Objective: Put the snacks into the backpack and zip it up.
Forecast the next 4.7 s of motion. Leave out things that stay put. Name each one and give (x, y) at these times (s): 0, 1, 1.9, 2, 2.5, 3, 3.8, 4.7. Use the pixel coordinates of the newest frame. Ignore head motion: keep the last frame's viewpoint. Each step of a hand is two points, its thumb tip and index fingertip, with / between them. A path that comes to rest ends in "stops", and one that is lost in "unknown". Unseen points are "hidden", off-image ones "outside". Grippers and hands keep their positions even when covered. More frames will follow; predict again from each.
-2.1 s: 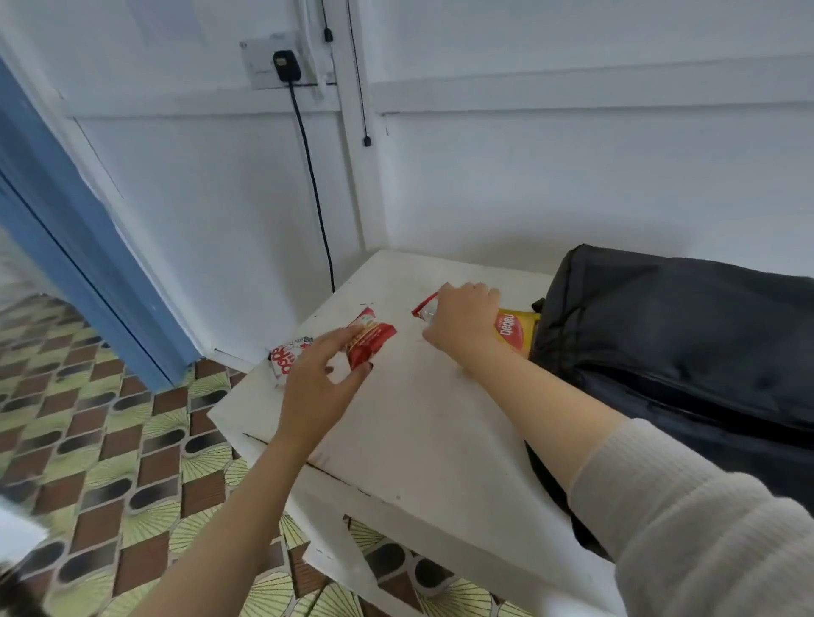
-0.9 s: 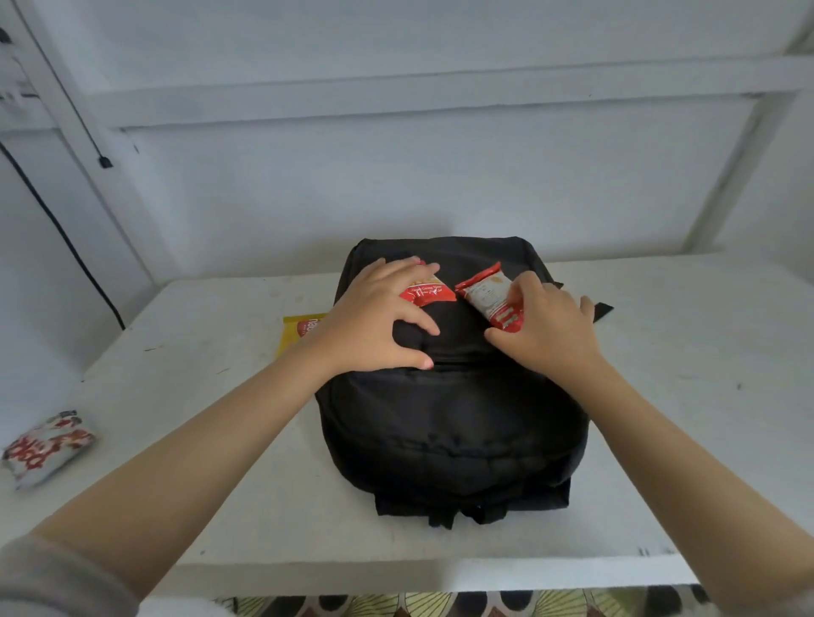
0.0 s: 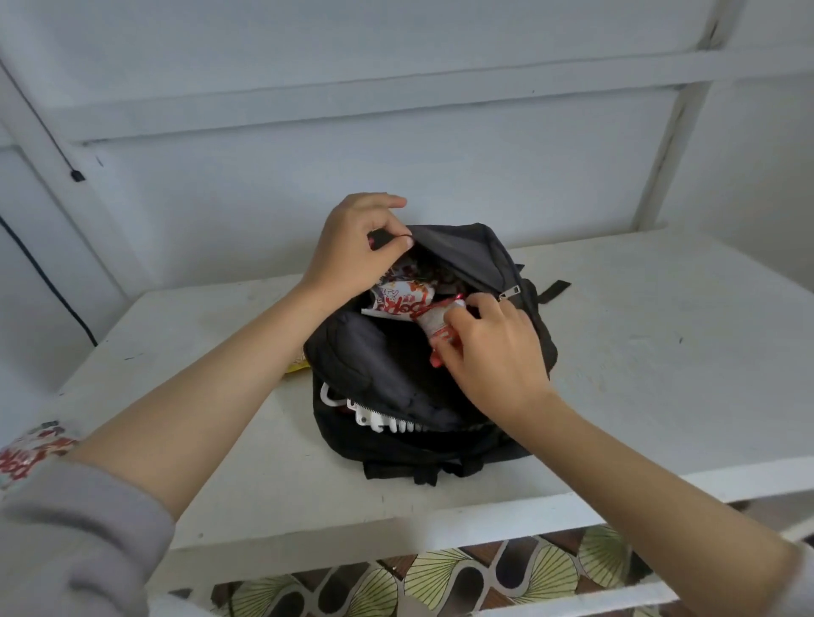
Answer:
black backpack: (429, 354) (425, 357) (426, 351) (426, 351) (427, 351) (430, 352) (430, 347) (415, 337)
red snack packet: hidden hidden (344, 279) (348, 271) (398, 284) (384, 303) (372, 323) (380, 323)
red and silver snack packet: (440, 324) (453, 300) (456, 308) stops
yellow Nabati wafer packet: (298, 365) (298, 365) (298, 365) (298, 365) (298, 365) (298, 365) (298, 365) (274, 339)
left hand: (406, 236)/(407, 235) (407, 261)/(410, 261) (361, 332)/(365, 314) (363, 333)/(365, 312) (355, 278)/(359, 274) (346, 255)/(351, 251) (337, 298)/(345, 292) (74, 459)/(50, 441)
right hand: (439, 346)/(460, 330) (415, 336)/(443, 307) (341, 285)/(338, 253) (351, 275)/(346, 245) (415, 303)/(408, 255) (417, 319)/(402, 290) (343, 350)/(368, 361) (234, 372)/(264, 342)

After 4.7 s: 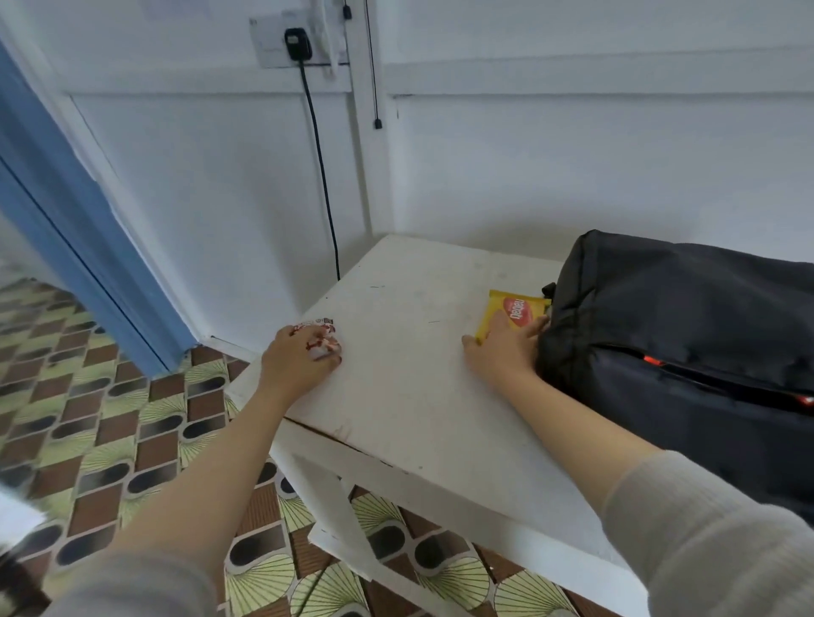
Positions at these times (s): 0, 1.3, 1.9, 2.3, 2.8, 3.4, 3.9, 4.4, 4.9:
black backpack: (693, 363) (693, 363) (713, 414) (717, 413) (718, 416) (719, 409) (730, 409) (730, 404) (724, 410)
yellow Nabati wafer packet: (511, 318) outside outside outside outside outside stops
white snack packet with red lettering: (319, 340) (710, 300) (729, 282) (735, 281) (737, 288) (717, 283) (670, 282) (695, 277) (813, 325)
left hand: (339, 355)/(325, 334) (723, 341)/(755, 297) (748, 298)/(763, 285) (761, 292)/(774, 278) (758, 307)/(771, 292) (743, 319)/(759, 306) (652, 345)/(647, 304) (672, 343)/(686, 320) (707, 256)/(715, 243)
right hand: (470, 336)/(500, 318) (811, 342)/outside outside (783, 492)/(801, 417) (770, 454)/(767, 411) (749, 351)/outside (714, 273)/(699, 240) (704, 273)/(699, 254) outside

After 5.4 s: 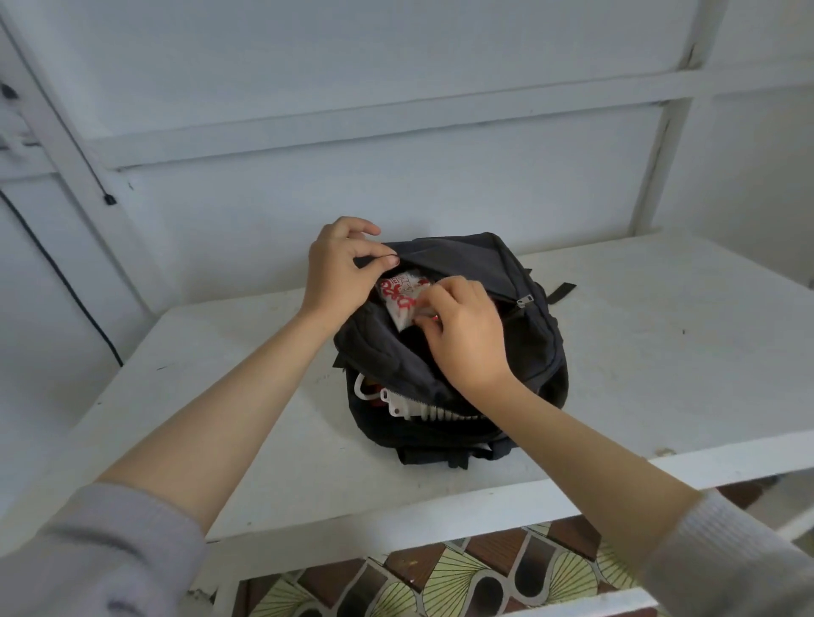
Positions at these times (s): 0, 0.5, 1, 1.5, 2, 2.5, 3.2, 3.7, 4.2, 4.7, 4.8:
black backpack: (452, 350) (450, 350) (446, 350) (447, 346) (449, 339) (457, 333) (470, 328) (478, 326) (466, 331) stops
white snack packet with red lettering: (404, 298) (391, 296) (392, 287) hidden hidden hidden hidden hidden hidden hidden hidden
left hand: (394, 256)/(393, 248) (392, 262)/(390, 258) (390, 264)/(389, 259) (397, 287)/(399, 285) (505, 322)/(503, 325) (522, 293)/(527, 326) (515, 309)/(528, 325) (468, 312)/(479, 332) (341, 326)/(342, 355) (466, 304)/(464, 275) (486, 314)/(479, 282)
right hand: (421, 315)/(425, 305) (397, 313)/(387, 295) (400, 319)/(393, 313) (419, 330)/(405, 324) (544, 314)/(531, 301) (545, 309)/(537, 303) (527, 326)/(514, 303) (501, 322)/(491, 300) (506, 305)/(511, 305) (569, 319)/(549, 287) (566, 331)/(541, 303)

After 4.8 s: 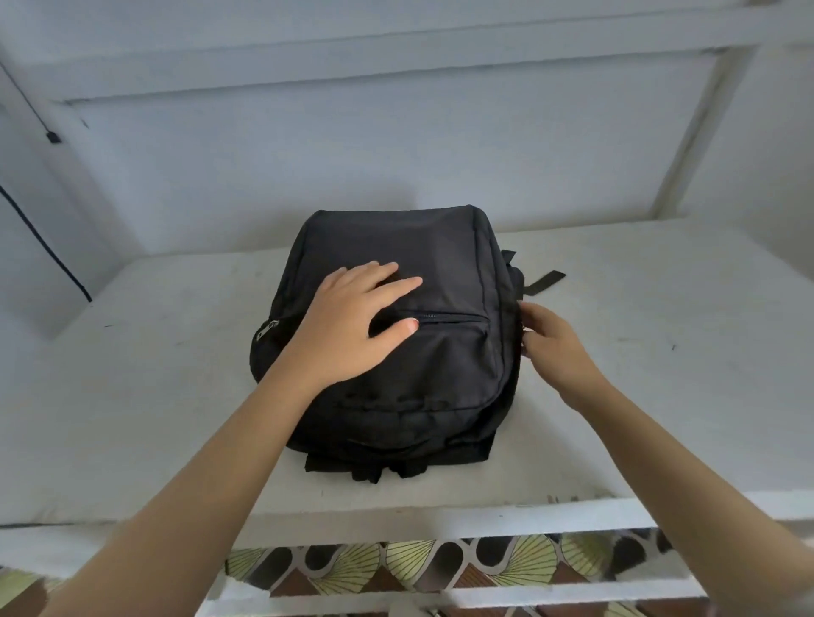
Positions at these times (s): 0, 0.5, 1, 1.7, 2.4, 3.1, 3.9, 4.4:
black backpack: (394, 337) (387, 338) (375, 341) (391, 337) (393, 338) (383, 334) (372, 338) (362, 339)
left hand: (415, 317)/(420, 274) (408, 331)/(415, 286) (400, 334)/(409, 296) (425, 450)/(439, 450) (344, 485)/(341, 482) (223, 413)/(213, 430) (244, 324)/(242, 329) (319, 439)/(341, 433)
right hand: (526, 337)/(506, 300) (533, 356)/(536, 361) (435, 479)/(444, 495) (459, 464)/(442, 442) (424, 441)/(412, 412) (391, 422)/(350, 417) (394, 443)/(357, 427) (433, 450)/(399, 420)

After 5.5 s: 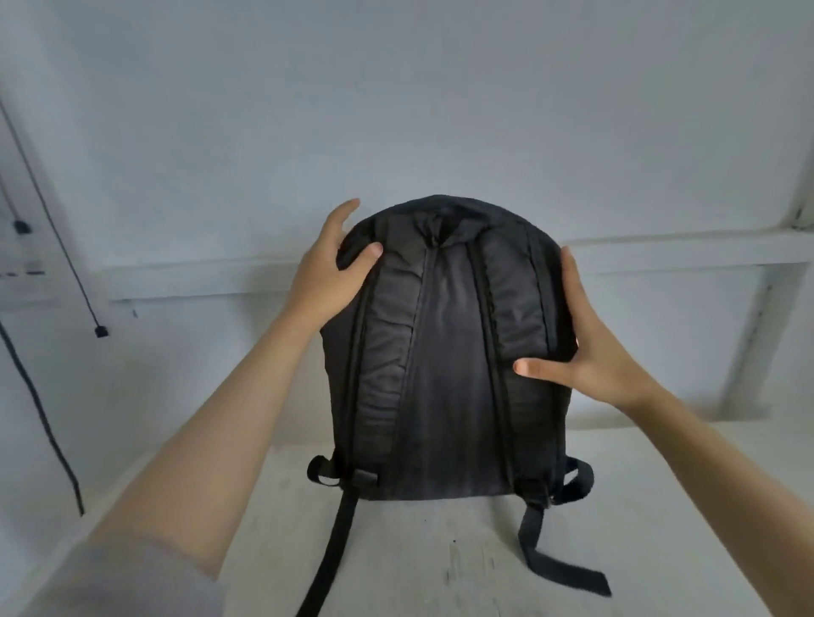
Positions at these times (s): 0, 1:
left hand: (380, 245)/(362, 195) (405, 323)/(392, 272)
right hand: (507, 362)/(556, 247) (502, 304)/(499, 259)

